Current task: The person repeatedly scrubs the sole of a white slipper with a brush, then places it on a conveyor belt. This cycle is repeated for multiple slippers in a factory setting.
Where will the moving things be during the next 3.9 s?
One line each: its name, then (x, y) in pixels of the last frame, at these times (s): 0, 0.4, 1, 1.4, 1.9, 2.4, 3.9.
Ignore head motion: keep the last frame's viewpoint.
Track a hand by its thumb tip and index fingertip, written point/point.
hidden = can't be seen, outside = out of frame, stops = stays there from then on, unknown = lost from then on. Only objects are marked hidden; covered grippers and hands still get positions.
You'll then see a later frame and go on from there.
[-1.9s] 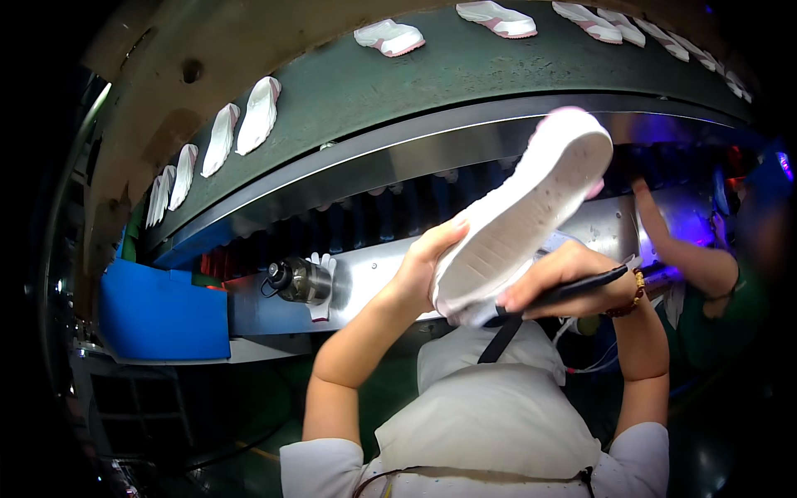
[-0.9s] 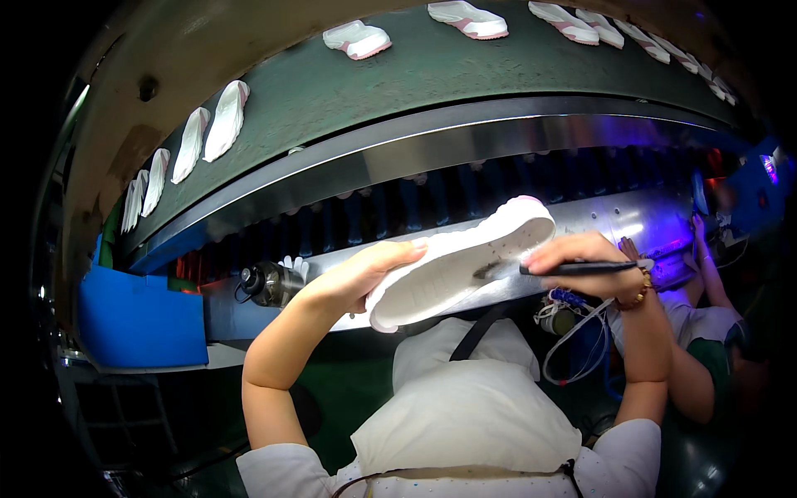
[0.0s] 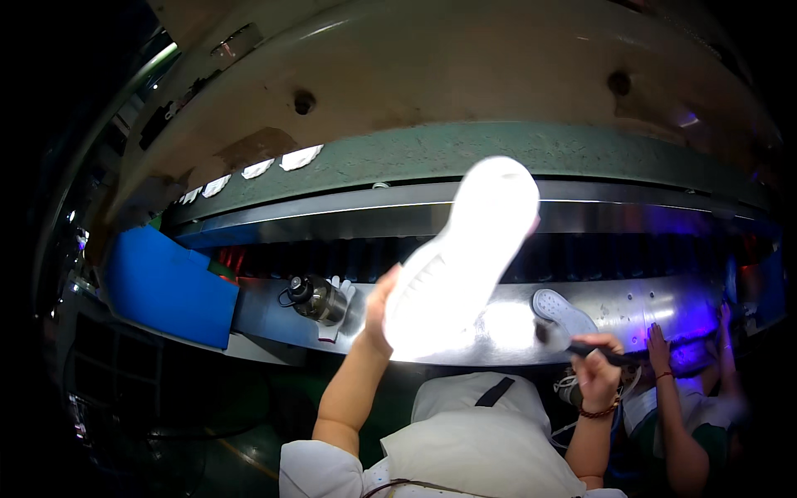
black-handled brush: (583, 349) (581, 341) (583, 355) (586, 327) (541, 312) (513, 340) (564, 333)
white and pink slipper sole: (463, 255) (356, 153) (366, 141) stops
white and pink slipper sole: hidden hidden (469, 166) (451, 232) (517, 331) (502, 305) (512, 242)
left hand: (397, 271)/(444, 262) (351, 150)/(389, 136) (465, 170)/(457, 166) (400, 305)/(437, 258) (460, 301)/(516, 308) (450, 282)/(497, 277) (416, 229)/(494, 211)
right hand: (589, 356)/(583, 343) (592, 350)/(590, 336) (585, 358)/(587, 346) (589, 333)/(588, 318) (547, 312)/(547, 304) (504, 334)/(507, 326) (565, 344)/(564, 327)

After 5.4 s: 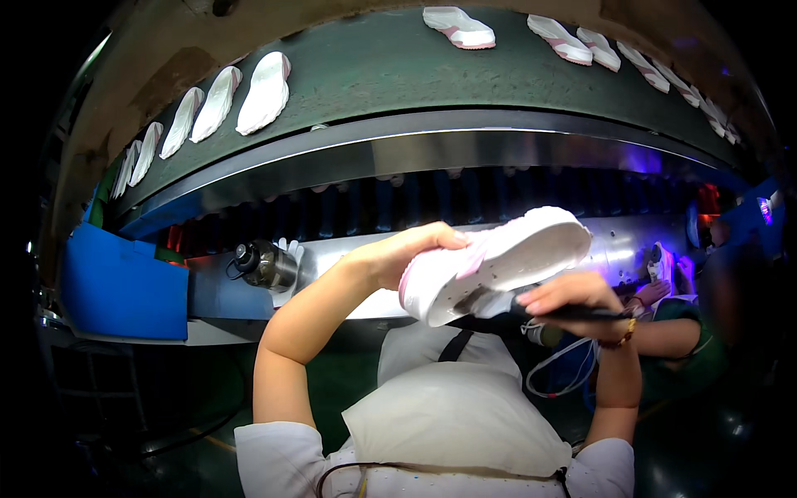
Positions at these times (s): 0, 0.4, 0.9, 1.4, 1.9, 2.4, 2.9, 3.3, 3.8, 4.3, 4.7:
black-handled brush: (542, 309) (543, 324) (535, 276) (529, 269) (539, 295) (515, 308) (534, 309) (555, 293) (565, 276) (520, 269) (539, 260)
white and pink slipper sole: (496, 264) (473, 255) (466, 237) (456, 228) (443, 195) (484, 166) (521, 242) (509, 261) (494, 246) (485, 241) (394, 99)
white and pink slipper sole: (461, 27) (461, 27) (461, 27) (461, 27) (461, 27) (461, 27) (461, 27) (461, 27) (461, 27) (461, 27) (472, 52)
left hand: (463, 246)/(488, 263) (414, 225)/(454, 236) (419, 193)/(490, 195) (388, 191)/(464, 176) (362, 167)/(444, 144) (411, 208)/(454, 192) (480, 217)/(499, 227) (485, 226)/(489, 247) (454, 226)/(468, 236) (443, 238)/(467, 239) (327, 112)/(381, 91)
right hand: (538, 324)/(534, 313) (540, 328)/(541, 317) (530, 281)/(532, 265) (508, 302)/(509, 287) (520, 311)/(519, 294) (506, 314)/(504, 297) (524, 323)/(515, 310) (543, 310)/(537, 301) (557, 286)/(548, 270) (512, 257)/(511, 248) (554, 258)/(542, 252)

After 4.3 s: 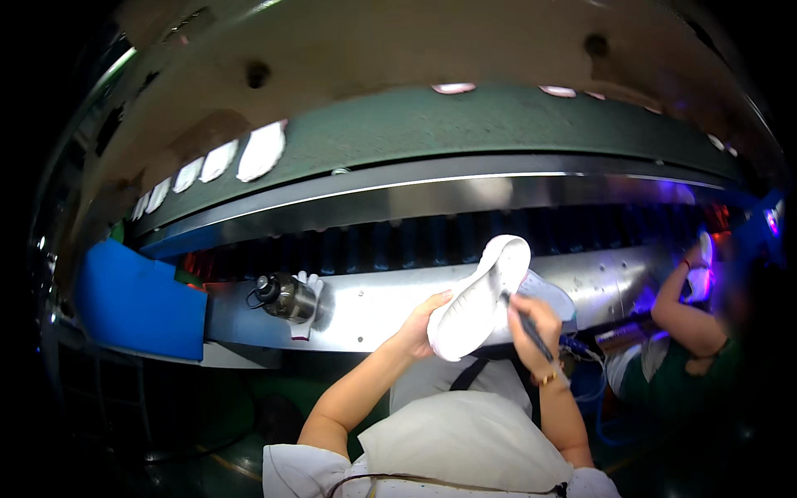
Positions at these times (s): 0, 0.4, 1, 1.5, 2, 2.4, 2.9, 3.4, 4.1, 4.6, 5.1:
black-handled brush: (526, 324) (544, 314) (554, 327) (578, 294) (532, 273) (507, 325) (531, 332) (546, 323) (542, 327) (576, 321) (580, 333)
white and pink slipper sole: (481, 299) (373, 167) (359, 128) stops
white and pink slipper sole: (453, 88) (462, 112) (475, 148) (484, 177) (513, 305) (485, 277) (516, 287) (515, 253) (535, 210) (575, 238) (547, 293)
left hand: (446, 293)/(472, 293) (328, 171)/(379, 148) (459, 88)/(438, 89) (433, 236)/(431, 204) (445, 278)/(501, 274) (426, 264)/(469, 251) (435, 266)/(494, 252) (402, 250)/(474, 217) (433, 260)/(499, 228) (495, 257)/(520, 254) (512, 291)/(522, 303)
right hand: (517, 311)/(517, 302) (560, 312)/(548, 306) (553, 333)/(557, 318) (582, 302)/(581, 289) (538, 275)/(534, 264) (502, 326)/(501, 314) (525, 328)/(521, 313) (539, 333)/(534, 315) (534, 344)/(533, 326) (564, 337)/(555, 325) (572, 342)/(562, 335)

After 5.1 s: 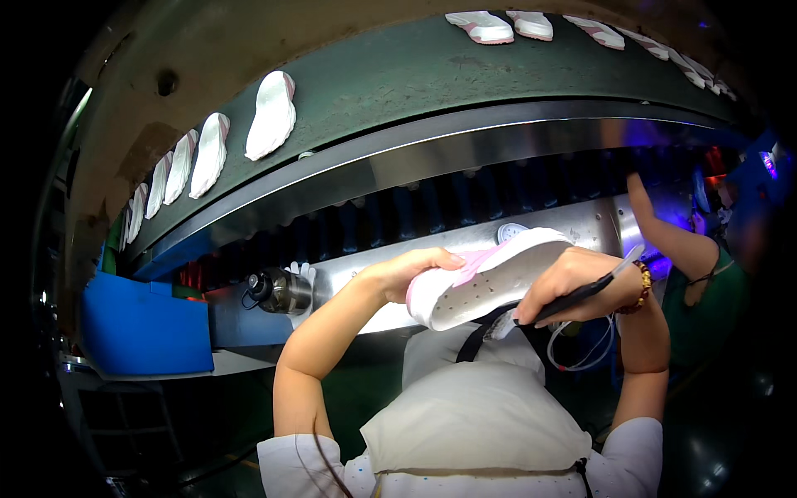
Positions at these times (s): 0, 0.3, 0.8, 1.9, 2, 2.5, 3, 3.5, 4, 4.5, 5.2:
black-handled brush: (548, 309) (550, 301) (530, 276) (527, 270) (523, 271) (513, 264) (530, 262) (555, 259) (541, 219) (553, 242) (569, 269)
white and pink slipper sole: (488, 278) (476, 266) (449, 244) (420, 191) (431, 174) (488, 157) (500, 220) (480, 229) (482, 227) (397, 126) (383, 77)
left hand: (464, 265)/(484, 274) (432, 250)/(463, 260) (386, 217)/(452, 199) (338, 187)/(410, 151) (347, 204)/(422, 165) (421, 202)/(456, 186) (469, 206)/(481, 226) (441, 218)/(447, 235) (435, 231)/(469, 232) (337, 147)/(384, 121) (443, 70)/(429, 70)
right hand: (540, 320)/(526, 313) (543, 312)/(533, 301) (529, 282)/(524, 268) (528, 285)/(522, 269) (525, 282)/(520, 264) (511, 285)/(500, 270) (527, 284)/(513, 273) (545, 263)/(534, 258) (533, 228)/(529, 217) (560, 245)/(555, 235) (563, 271)/(566, 260)

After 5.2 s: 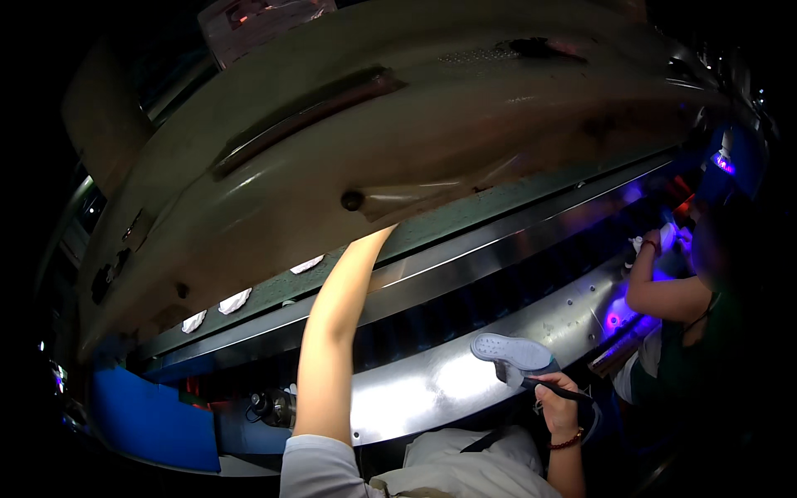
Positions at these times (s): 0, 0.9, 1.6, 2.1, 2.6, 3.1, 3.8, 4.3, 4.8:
black-handled brush: (542, 385) (496, 351) (487, 367) (474, 394) (493, 391) (486, 401) (517, 388) (528, 398) (502, 375)
white and pink slipper sole: hidden (447, 381) (411, 380) (406, 367) (370, 355) (373, 334) (431, 364) (409, 370) (417, 358)
left hand: (400, 208)/(389, 210) (410, 365)/(470, 355) (388, 367)/(444, 351) (374, 361)/(427, 332) (330, 357)/(393, 311) (367, 362)/(433, 324) (443, 358)/(471, 359) (412, 360)/(449, 367) (403, 335)/(455, 323)
right hand: (536, 388)/(538, 376) (499, 350)/(496, 343) (474, 380)/(472, 369) (466, 401)/(458, 388) (489, 396)/(481, 384) (478, 416)/(472, 401) (515, 409)/(502, 400) (525, 406)/(515, 397) (498, 380)/(497, 366)

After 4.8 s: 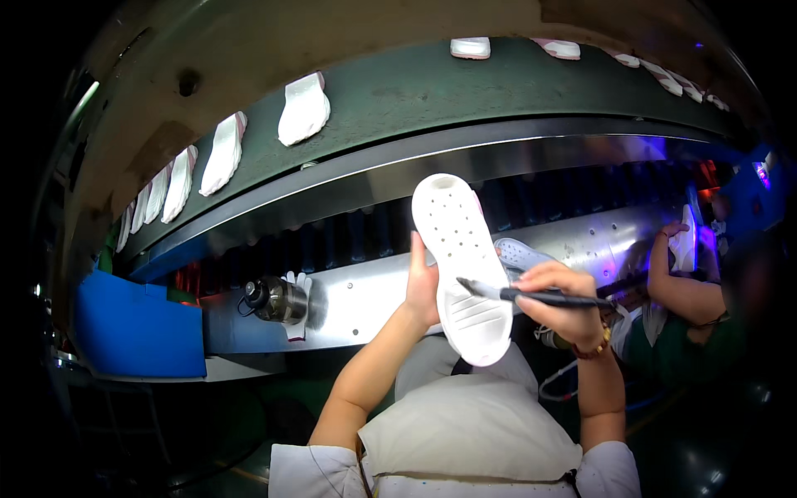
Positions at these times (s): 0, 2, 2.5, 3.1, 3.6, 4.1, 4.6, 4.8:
black-handled brush: (529, 296) (555, 312) (572, 307) (576, 239) (577, 274) (580, 287) (581, 256) (591, 248)
white and pink slipper sole: (462, 268) (521, 263) (505, 277) (506, 268) (420, 122) (413, 111) (407, 100) (407, 100)
white and pink slipper sole: (471, 47) (471, 47) (471, 47) (471, 47) (476, 77) (480, 109) (484, 141) (489, 154)
left hand: (416, 227)/(478, 222) (484, 242)/(496, 258) (475, 260)/(474, 275) (464, 258)/(493, 260) (371, 128)/(415, 109) (507, 74)/(487, 65) (436, 178)/(424, 162) (439, 232)/(442, 187)
right hand: (524, 301)/(526, 285) (539, 329)/(530, 316) (561, 314)/(553, 305) (560, 241)/(559, 235) (586, 276)/(581, 267) (579, 292)/(583, 279) (584, 261)/(585, 249) (594, 256)/(593, 241)

